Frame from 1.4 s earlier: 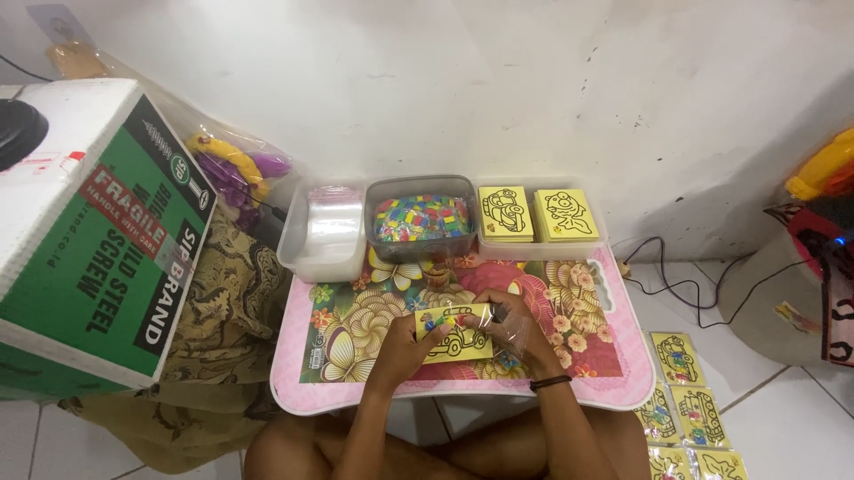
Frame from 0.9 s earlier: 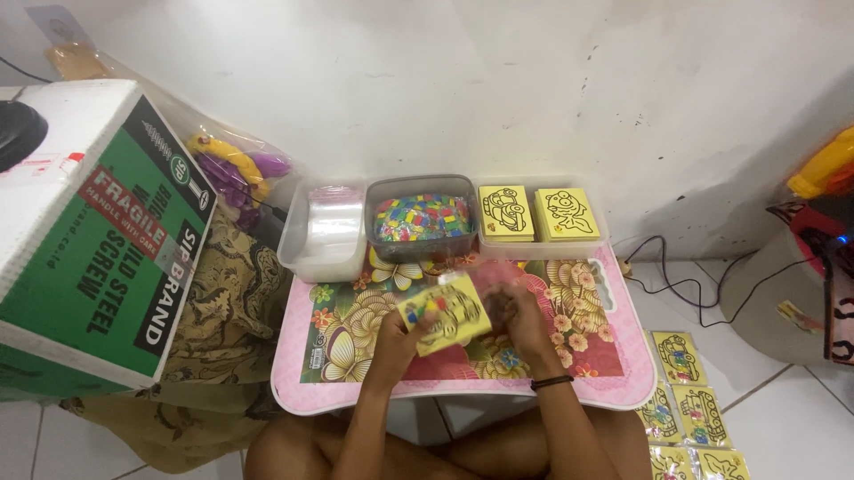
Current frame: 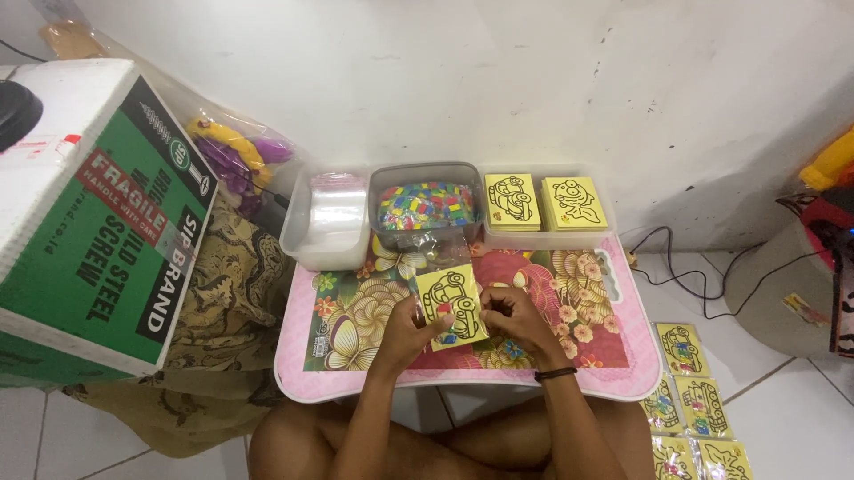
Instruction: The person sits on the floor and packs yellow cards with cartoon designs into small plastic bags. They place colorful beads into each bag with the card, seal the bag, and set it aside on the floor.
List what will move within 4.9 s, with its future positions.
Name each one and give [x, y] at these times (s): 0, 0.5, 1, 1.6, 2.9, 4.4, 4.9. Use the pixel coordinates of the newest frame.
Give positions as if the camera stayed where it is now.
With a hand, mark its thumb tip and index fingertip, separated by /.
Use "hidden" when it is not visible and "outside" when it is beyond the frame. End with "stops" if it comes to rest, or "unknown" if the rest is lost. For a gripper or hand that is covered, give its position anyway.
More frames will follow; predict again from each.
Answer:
yellow car card in a clear plastic bag with beads: [451, 305] [449, 304] [451, 307] [467, 298] [464, 322] stops
left hand: [451, 320]/[447, 308] [450, 315]/[444, 306] [456, 319]/[444, 312] [448, 312]/[446, 296] [434, 303]/[434, 283] [436, 304]/[432, 292] [436, 303]/[432, 292]
right hand: [479, 315]/[484, 316] [467, 322]/[470, 313] [470, 313]/[472, 311] [484, 293]/[492, 253] [488, 292]/[484, 292] [478, 300]/[481, 300] [480, 298]/[479, 296]

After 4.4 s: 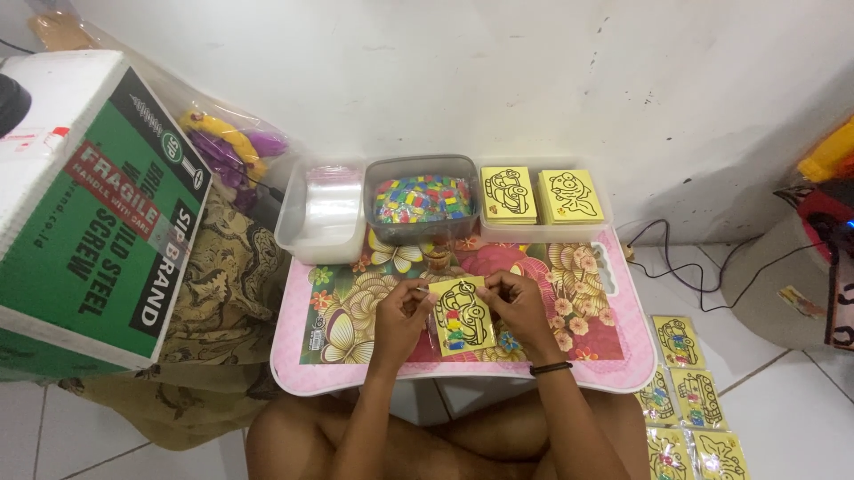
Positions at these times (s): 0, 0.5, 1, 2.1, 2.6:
yellow car card in a clear plastic bag with beads: [462, 315] [461, 314] [470, 307] [724, 398] [706, 427]
right hand: [476, 293]/[479, 293] [478, 290]/[477, 289] [489, 282]/[487, 280] [757, 390]/[757, 389] [688, 414]/[686, 418]

